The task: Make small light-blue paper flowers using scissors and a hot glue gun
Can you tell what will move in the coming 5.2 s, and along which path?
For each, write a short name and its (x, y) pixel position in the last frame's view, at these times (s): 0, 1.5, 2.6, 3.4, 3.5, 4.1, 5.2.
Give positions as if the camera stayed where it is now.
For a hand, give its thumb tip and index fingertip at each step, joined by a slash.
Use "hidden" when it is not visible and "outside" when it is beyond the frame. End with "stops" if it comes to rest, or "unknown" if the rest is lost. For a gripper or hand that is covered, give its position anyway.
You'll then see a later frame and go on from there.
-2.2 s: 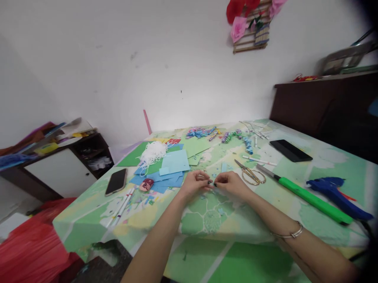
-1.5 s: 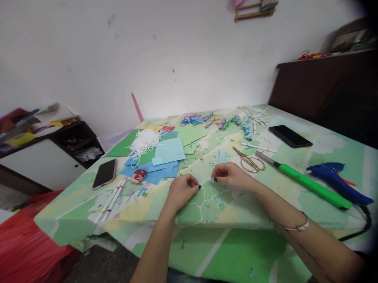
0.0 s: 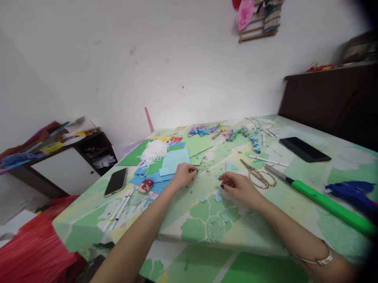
left hand: (196, 173)/(198, 176) (217, 194)/(219, 193) (214, 191)/(217, 188) (215, 195)/(221, 194) (217, 195)/(222, 194) (217, 193)/(221, 193) (218, 195)/(220, 186)
right hand: (225, 186)/(219, 182) (226, 191)/(223, 192) (225, 202)/(222, 199) (224, 195)/(221, 196) (225, 196)/(221, 197) (225, 193)/(221, 193) (223, 193)/(219, 189)

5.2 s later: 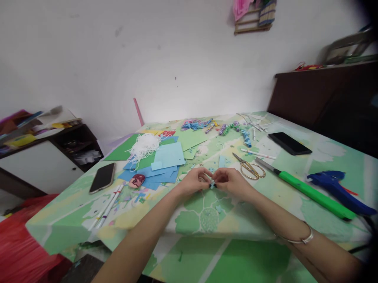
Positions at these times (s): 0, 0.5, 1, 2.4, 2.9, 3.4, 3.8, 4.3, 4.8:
blue hot glue gun: (335, 188) (335, 188) (335, 188) (343, 180) (256, 196) (251, 203) stops
left hand: (212, 188)/(214, 178) (211, 183)/(211, 176) (210, 182)/(212, 179) (214, 179)/(210, 175) stops
right hand: (217, 186)/(213, 181) (218, 179)/(216, 176) (214, 183)/(214, 179) (330, 182)/(348, 193) (245, 204)/(246, 216) (241, 207)/(240, 217) (241, 206)/(237, 209) stops

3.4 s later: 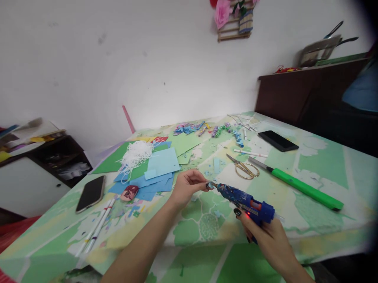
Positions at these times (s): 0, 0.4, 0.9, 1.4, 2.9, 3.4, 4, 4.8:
blue hot glue gun: (248, 204) (248, 204) (248, 203) (248, 205) hidden (338, 188) stops
small light-blue paper flower: (211, 186) (211, 186) (211, 185) (211, 185) (212, 184) (216, 185) (229, 197) (228, 196)
left hand: (210, 184)/(205, 182) (210, 185)/(205, 182) (211, 185)/(205, 183) (210, 184)/(205, 182) (210, 182)/(204, 180) (216, 185)/(211, 185) (228, 198)/(224, 198) (227, 199)/(223, 197)
right hand: (239, 210)/(239, 221) (239, 210)/(235, 213) stops

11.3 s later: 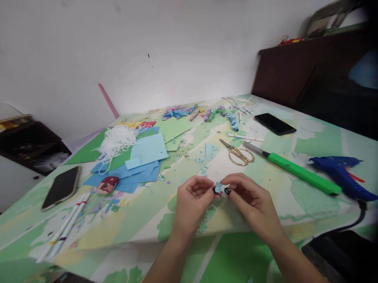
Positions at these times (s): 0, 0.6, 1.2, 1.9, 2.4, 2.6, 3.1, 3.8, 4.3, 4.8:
small light-blue paper flower: (218, 189) (219, 191) (220, 189) (225, 187) (223, 190) stops
left hand: (217, 188)/(212, 185) (219, 190)/(216, 187) (218, 191)/(218, 189) (223, 194)/(229, 189) (220, 194)/(226, 191) (220, 194)/(226, 192) (219, 194)/(227, 192) (219, 194)/(225, 193) (219, 191)/(222, 190) (222, 195)/(225, 192)
right hand: (229, 191)/(223, 185) (224, 195)/(223, 190) (227, 191)/(223, 190) (230, 189)/(228, 186) (229, 191)/(228, 191) stops

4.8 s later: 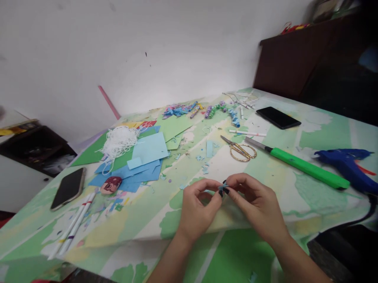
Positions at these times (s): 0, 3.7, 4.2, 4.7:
small light-blue paper flower: (223, 188) hidden hidden (198, 181)
left hand: (223, 192)/(225, 189) (206, 172)/(206, 173) (218, 188)/(214, 198) (185, 183)/(185, 187)

